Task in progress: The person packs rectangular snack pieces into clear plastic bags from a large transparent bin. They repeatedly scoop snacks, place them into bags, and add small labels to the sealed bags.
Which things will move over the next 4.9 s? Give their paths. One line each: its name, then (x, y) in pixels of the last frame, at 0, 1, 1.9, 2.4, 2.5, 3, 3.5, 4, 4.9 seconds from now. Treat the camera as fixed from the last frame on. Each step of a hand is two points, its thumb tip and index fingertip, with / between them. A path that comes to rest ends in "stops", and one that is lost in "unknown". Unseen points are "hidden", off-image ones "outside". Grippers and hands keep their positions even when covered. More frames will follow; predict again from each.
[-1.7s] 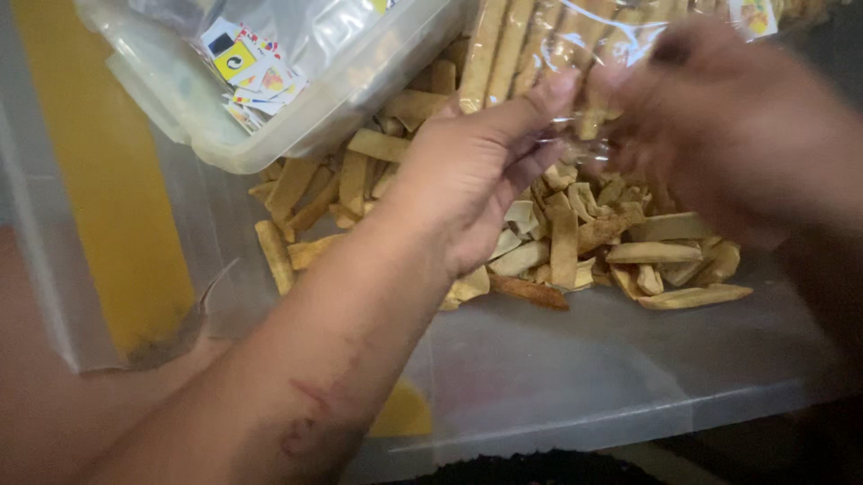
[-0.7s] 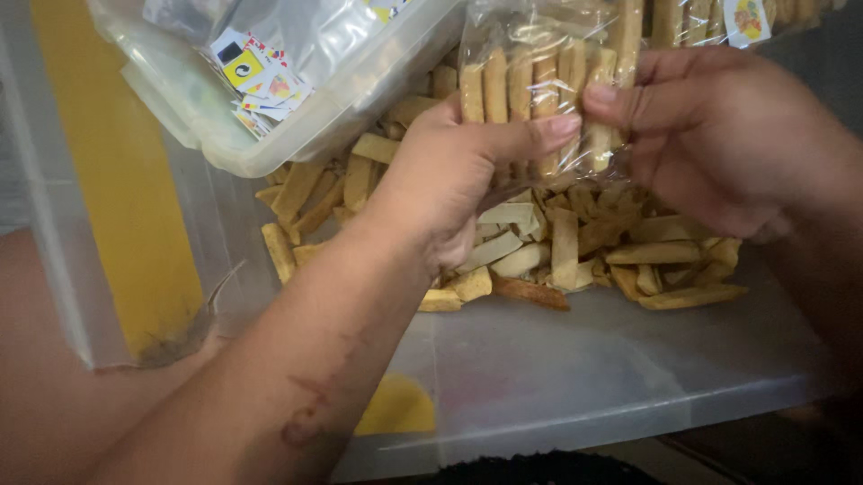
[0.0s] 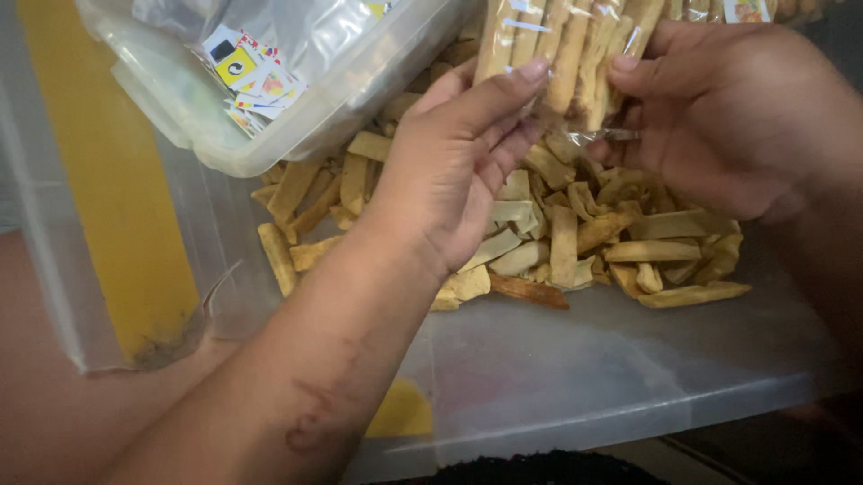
clear bag of snack sticks: (569, 57) (568, 99) (552, 88) (537, 86) (544, 91) (558, 101) (554, 96) (536, 114) (550, 120)
left hand: (530, 66)/(530, 47) (535, 79)/(537, 57) (517, 80)/(527, 68) (507, 71)/(524, 70) (521, 74)/(539, 73) (533, 93)/(554, 81) (522, 82)/(544, 66) (498, 95)/(499, 95) (509, 71)/(534, 88)
right hand: (618, 51)/(569, 56) (644, 88)/(620, 117) (627, 201)/(640, 202) (629, 236)/(608, 221) (581, 179)/(596, 151) (542, 374)/(458, 346) (585, 189)/(592, 175) (593, 194)/(640, 172) (655, 78)/(646, 74)

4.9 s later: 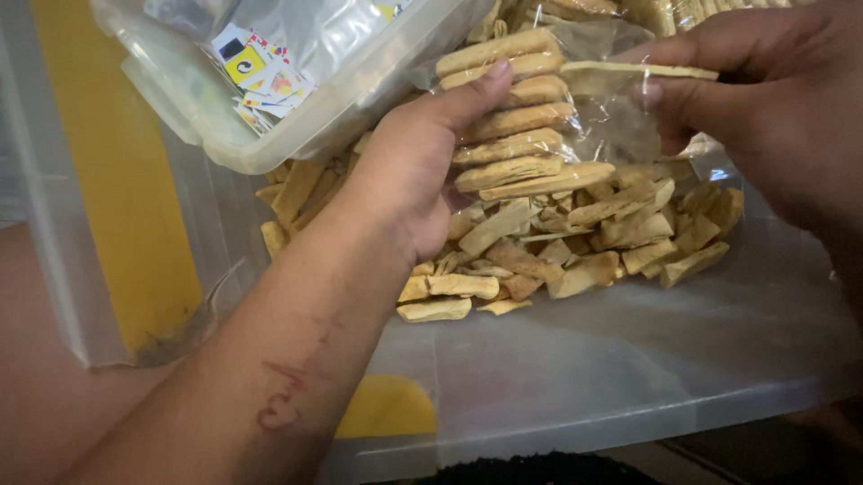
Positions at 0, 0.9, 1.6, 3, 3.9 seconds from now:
clear bag of snack sticks: (539, 119) (542, 122) (475, 205) (488, 210) (504, 218)
small clear plastic tub of labels and bags: (283, 62) (283, 62) (283, 62) (283, 62) (318, 15)
thin snack stick: (639, 70) (600, 86) hidden hidden hidden
left hand: (498, 70)/(525, 86) (513, 72)/(537, 92) (459, 96)/(428, 146) (428, 233)/(342, 157) (284, 26)/outside
right hand: (646, 76)/(638, 71) (607, 103)/(618, 81) (578, 195)/(580, 150) (563, 238)/(542, 189) (565, 236)/(548, 190)

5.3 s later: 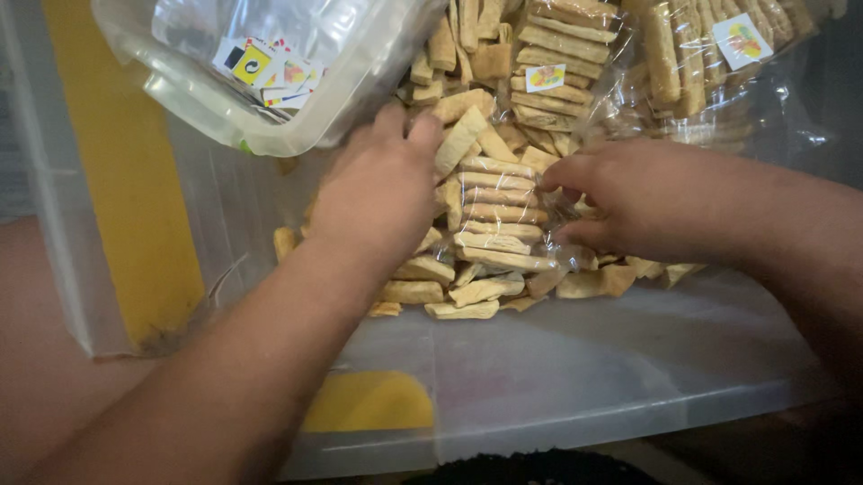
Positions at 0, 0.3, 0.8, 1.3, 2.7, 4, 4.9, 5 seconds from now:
clear bag of snack sticks: (504, 216) (507, 217) (511, 216) (513, 214) (543, 105) (569, 103) (570, 110) (572, 111)
pale rectangular snack stick: (460, 140) (495, 126) (633, 205) (583, 227) (706, 36) (657, 91) (623, 103) (624, 101)
left hand: (413, 169)/(420, 140) (456, 152)/(449, 145) (493, 196)/(424, 162) (505, 230)/(453, 183) (495, 87)/(501, 89) (530, 56)/(542, 81) (580, 100)/(580, 99) (587, 99)/(584, 93)
right hand: (565, 241)/(553, 188) (556, 174)/(571, 132) (640, 190)/(650, 185) (596, 225)/(556, 204) (707, 82)/(685, 83) (674, 94)/(655, 103) (632, 116)/(620, 105) (624, 111)/(610, 105)

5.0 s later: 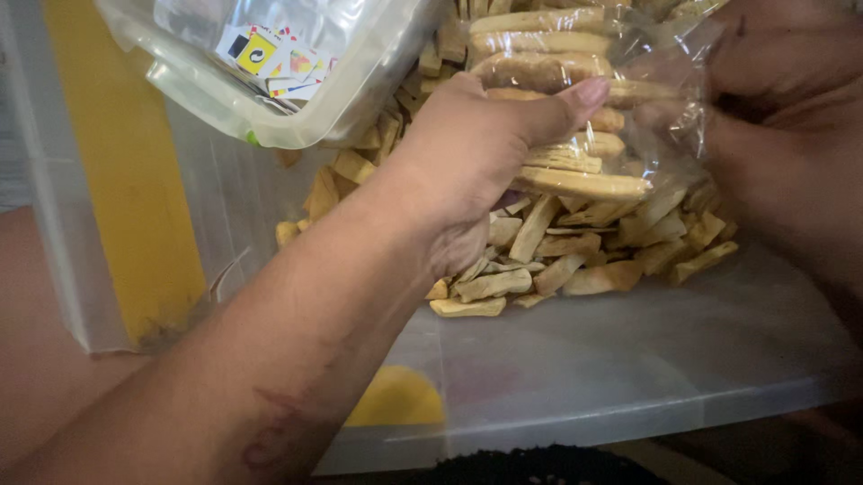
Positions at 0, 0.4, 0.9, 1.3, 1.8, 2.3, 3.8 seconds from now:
clear bag of snack sticks: (583, 102) (568, 90) (584, 101) (622, 75) (639, 91) (583, 94) (611, 99)
pale rectangular snack stick: (636, 93) (612, 81) (638, 101) (675, 37) (684, 50) (614, 78) hidden
left hand: (599, 90)/(595, 84) (547, 54)/(571, 71) (628, 95)/(623, 92) (657, 8)/(644, 9) (672, 49)/(666, 49) (626, 17)/(647, 46) (654, 105)/(622, 74)
right hand: (638, 103)/(622, 97) (628, 99)/(633, 90) (633, 123)/(631, 105) (688, 65)/(671, 70) (686, 81)/(660, 87) (674, 52)/(626, 67) (701, 102)/(686, 123)

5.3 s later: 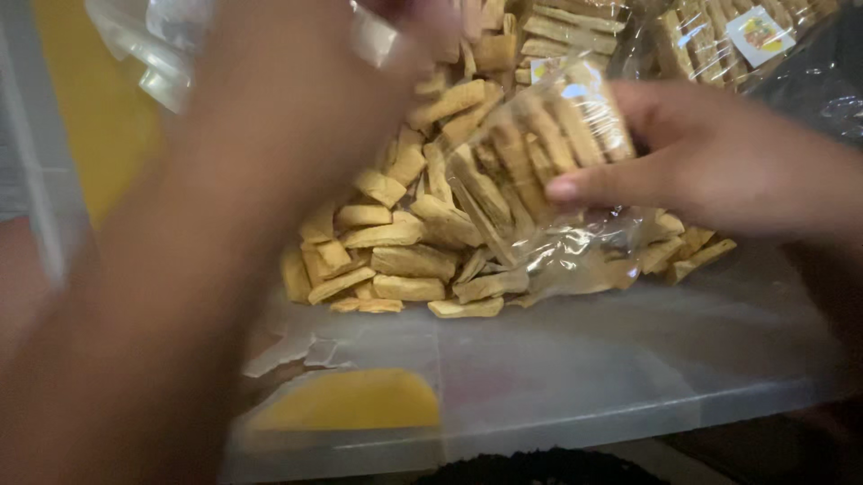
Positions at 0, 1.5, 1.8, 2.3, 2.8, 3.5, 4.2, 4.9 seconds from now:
clear bag of snack sticks: (546, 175) (598, 116) (604, 109) (603, 112) (625, 164) (561, 132) (566, 54) (602, 57)
small printed paper label: hidden hidden hidden (292, 22) (620, 66) (546, 74) (745, 20) (669, 6)
left hand: (440, 66)/(412, 65) (283, 57)/(268, 19) (289, 53)/(276, 49) (312, 36)/(278, 25) (643, 84)/(633, 87) (551, 73)/(554, 79) (503, 40)/(479, 19) (542, 11)/(545, 13)
right hand: (565, 191)/(565, 173) (661, 6)/(601, 32) (658, 6)/(618, 20) (660, 3)/(610, 22) (643, 17)/(615, 53) (566, 90)/(597, 69) (705, 33)/(698, 39) (697, 51)/(676, 54)

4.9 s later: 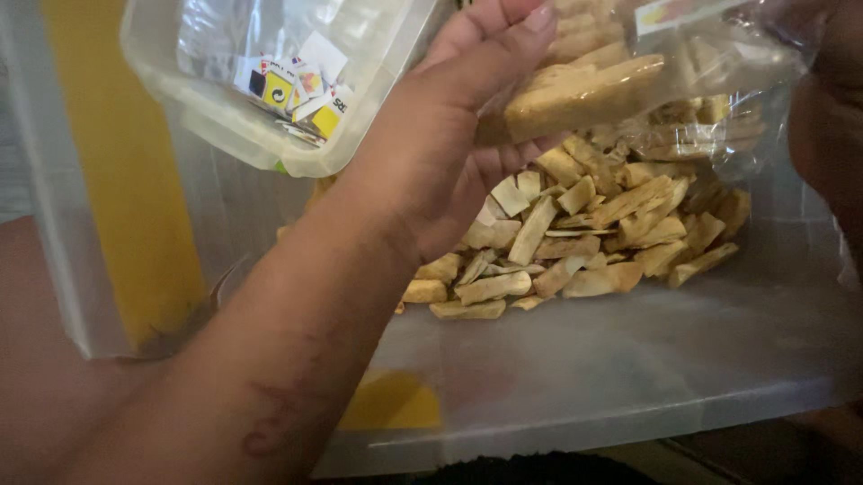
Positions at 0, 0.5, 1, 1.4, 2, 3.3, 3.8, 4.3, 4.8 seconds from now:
clear bag of snack sticks: (614, 67) (604, 95) (634, 89) (700, 77) (688, 98) (688, 98) (688, 98) hidden hidden
small clear plastic tub of labels and bags: (280, 73) (280, 73) (280, 73) (280, 73) (288, 70) (329, 80) stops
small printed paper label: (677, 12) (569, 92) hidden hidden hidden (723, 83) (723, 83) hidden hidden
empty clear plastic bag: hidden hidden hidden hidden hidden hidden hidden (538, 76) (582, 76)
left hand: (553, 20)/(554, 21) (552, 24)/(563, 44) outside/(604, 83) (508, 87)/(441, 91) (405, 139)/(364, 77) unknown
right hand: (704, 57)/(684, 60) (663, 88)/(630, 92) (659, 125)/(612, 94) (699, 86)/(689, 77) (693, 50)/(709, 58) (544, 236)/(514, 189) (545, 213)/(524, 158) (561, 183)/(559, 70) (649, 78)/(638, 85)

